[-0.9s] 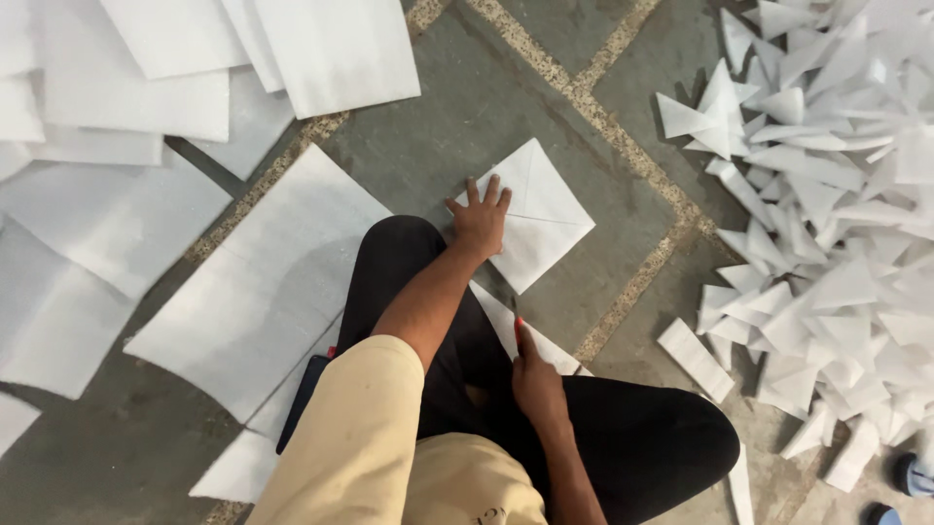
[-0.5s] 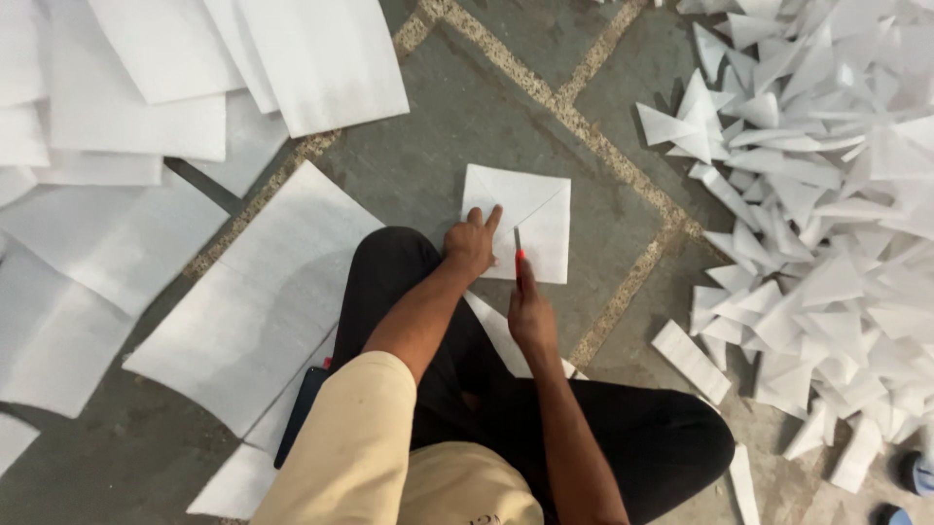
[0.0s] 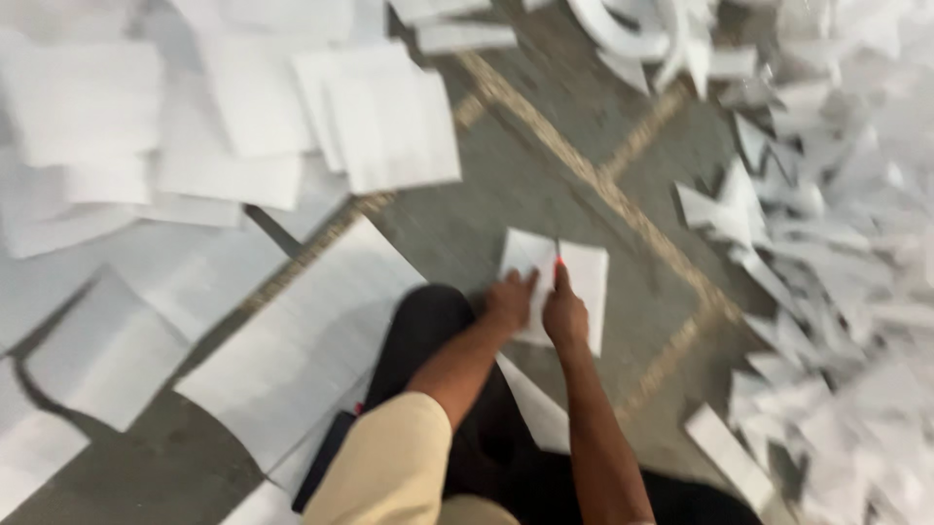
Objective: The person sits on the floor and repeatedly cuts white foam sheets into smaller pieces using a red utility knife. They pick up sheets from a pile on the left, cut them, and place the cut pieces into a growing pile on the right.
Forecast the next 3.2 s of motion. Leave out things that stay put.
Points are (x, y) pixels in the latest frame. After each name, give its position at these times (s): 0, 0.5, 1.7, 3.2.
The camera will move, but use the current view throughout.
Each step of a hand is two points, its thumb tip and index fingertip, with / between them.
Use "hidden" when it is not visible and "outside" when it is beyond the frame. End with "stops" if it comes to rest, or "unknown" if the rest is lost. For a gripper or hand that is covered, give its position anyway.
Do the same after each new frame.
red utility knife: (558, 265) (549, 382) stops
left hand: (525, 316)/(533, 268) (533, 333)/(536, 274) (522, 321)/(525, 305) (523, 308)/(532, 285)
right hand: (553, 292)/(562, 261) (546, 365)/(553, 334) (544, 380)/(560, 344) (546, 407)/(562, 376)

